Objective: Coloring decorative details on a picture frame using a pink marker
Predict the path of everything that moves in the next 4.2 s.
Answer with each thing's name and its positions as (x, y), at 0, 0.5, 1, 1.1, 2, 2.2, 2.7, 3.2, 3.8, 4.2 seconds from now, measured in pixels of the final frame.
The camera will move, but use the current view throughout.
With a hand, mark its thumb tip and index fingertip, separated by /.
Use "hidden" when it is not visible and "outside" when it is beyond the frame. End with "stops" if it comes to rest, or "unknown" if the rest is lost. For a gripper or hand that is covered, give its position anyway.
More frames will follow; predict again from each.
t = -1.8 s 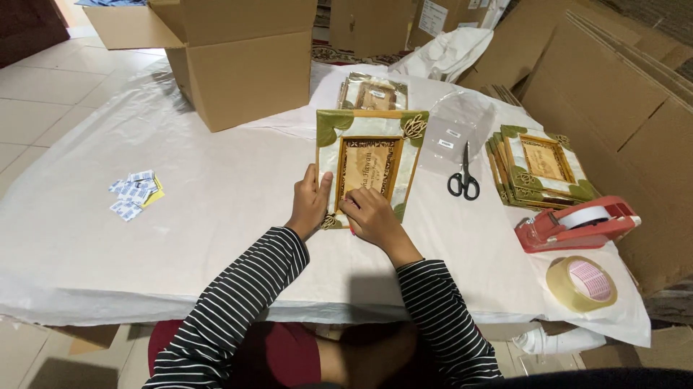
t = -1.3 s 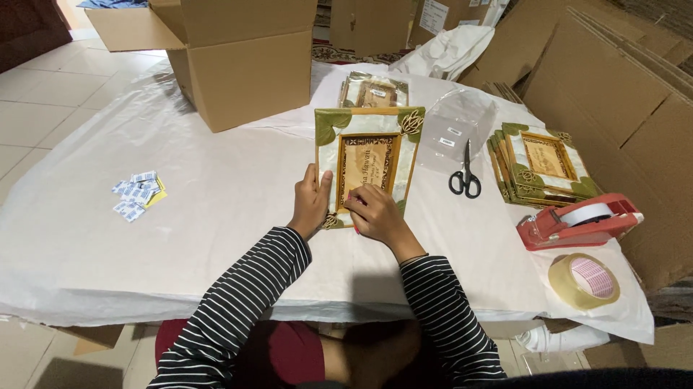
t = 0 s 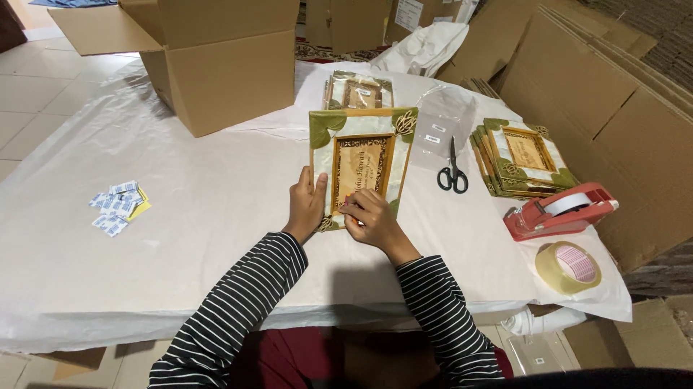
pink multicolored cloth: (353, 213) (354, 218) (353, 219) (353, 219) (353, 226) (348, 226) (345, 213) (348, 209) (352, 204) (346, 217)

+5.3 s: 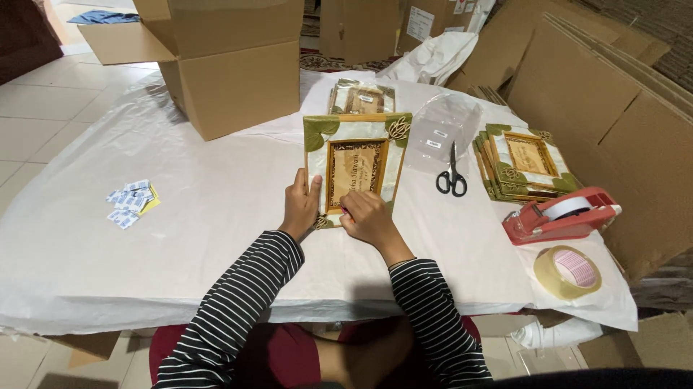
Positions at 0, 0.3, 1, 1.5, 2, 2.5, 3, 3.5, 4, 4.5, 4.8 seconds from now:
green and gold picture frame: (355, 171) (354, 170) (352, 169) (355, 170) (359, 171) (360, 167) (361, 167) (361, 168) (357, 169) (370, 178) (373, 176)
pink multicolored cloth: (345, 211) (353, 209) (358, 208) (343, 214) (337, 212) (334, 211) (339, 212) (342, 213) (367, 199) (393, 192) (398, 187)
left hand: (316, 177)/(315, 184) (316, 177)/(315, 183) (314, 177)/(315, 185) (316, 177)/(317, 182) (320, 177)/(318, 183) (315, 178)/(319, 180) (316, 178)/(319, 180) (320, 177)/(319, 179) (319, 179)/(318, 183) (342, 193)/(327, 191) (343, 196)/(329, 195)
right hand: (346, 210)/(342, 206) (353, 207)/(352, 205) (360, 207)/(355, 205) (339, 220)/(338, 201) (338, 214)/(329, 197) (337, 212)/(327, 201) (336, 211)/(331, 199) (335, 211)/(333, 202) (367, 202)/(363, 200) (395, 189)/(395, 185) (391, 186)/(409, 177)

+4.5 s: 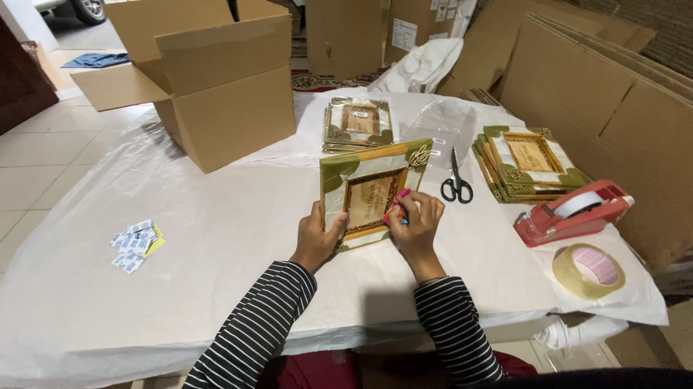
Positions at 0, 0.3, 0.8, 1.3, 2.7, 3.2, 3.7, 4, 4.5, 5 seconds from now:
green and gold picture frame: (374, 196) (376, 193) (380, 195) (373, 193) (350, 187) (353, 188) (382, 194) (372, 188) stops
pink multicolored cloth: (398, 207) (403, 201) (408, 199) (400, 184) (376, 195) (377, 201) (375, 199) (356, 201) (350, 235) (351, 237)
left hand: (346, 213)/(331, 213) (348, 217)/(333, 217) (352, 219)/(337, 216) (347, 210)/(335, 209) (328, 201)/(320, 207) (329, 203)/(321, 204) (355, 213)/(342, 209) (346, 209)/(335, 204) (350, 204)/(331, 198) (350, 206)/(331, 200)
right hand: (400, 204)/(400, 200) (395, 201)/(413, 190) (402, 190)/(423, 184) (397, 173)/(405, 170) (374, 187)/(371, 180) (376, 196)/(374, 187) (371, 181)/(375, 184) (347, 194)/(350, 191) (347, 234)/(347, 231) (339, 234)/(347, 229)

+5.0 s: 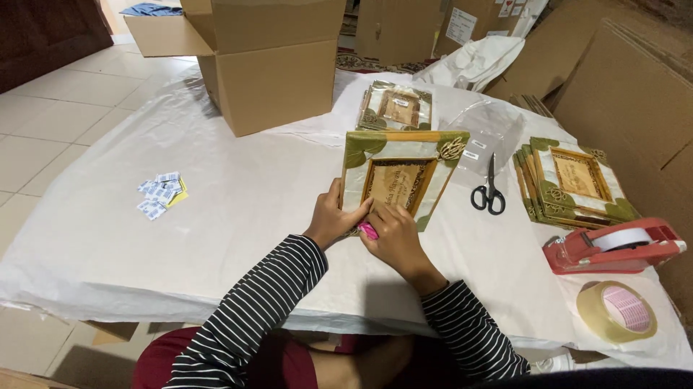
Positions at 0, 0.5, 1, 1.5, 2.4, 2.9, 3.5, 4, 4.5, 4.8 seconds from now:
pink multicolored cloth: (368, 230) (384, 232) (379, 238) (379, 233) (374, 229) stops
right hand: (357, 225)/(366, 222) (374, 222)/(383, 219) (368, 226)/(368, 222) (370, 223)/(374, 224) (365, 227)/(366, 224) stops

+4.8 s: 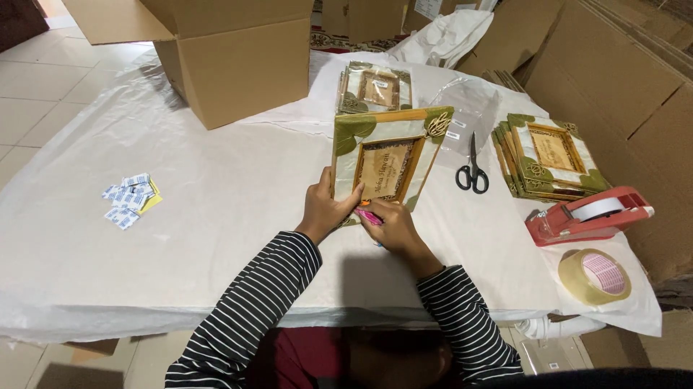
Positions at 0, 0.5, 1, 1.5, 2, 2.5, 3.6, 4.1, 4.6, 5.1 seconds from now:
pink multicolored cloth: (368, 216) (372, 218) (371, 220) (374, 236) (374, 239) (376, 240) (381, 245) stops
left hand: (363, 187)/(343, 181) (364, 184)/(342, 181) (368, 185)/(345, 182) (368, 186)/(346, 180) (367, 184)/(344, 184) (365, 186)/(342, 184) (345, 176)/(340, 177) stops

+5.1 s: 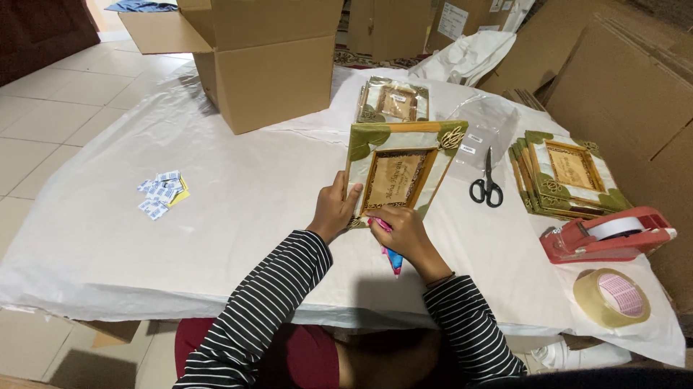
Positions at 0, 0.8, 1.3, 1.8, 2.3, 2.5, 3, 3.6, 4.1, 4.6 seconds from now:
green and gold picture frame: (401, 176) (396, 176) (396, 176) (395, 176) (397, 175) (398, 176) (400, 176) (394, 172) (387, 169) (400, 172)
pink multicolored cloth: (390, 249) (387, 243) (386, 249) (388, 249) (386, 258) (387, 258) (384, 251) (389, 250) (404, 236) (413, 222)
right hand: (371, 218)/(365, 215) (368, 213)/(375, 209) (367, 212)/(375, 215) (374, 211)/(379, 212) (366, 217)/(363, 216) (369, 216)/(366, 217) (365, 217)/(361, 216) (370, 216)/(376, 215) (398, 200)/(401, 194) (417, 193)/(440, 191)

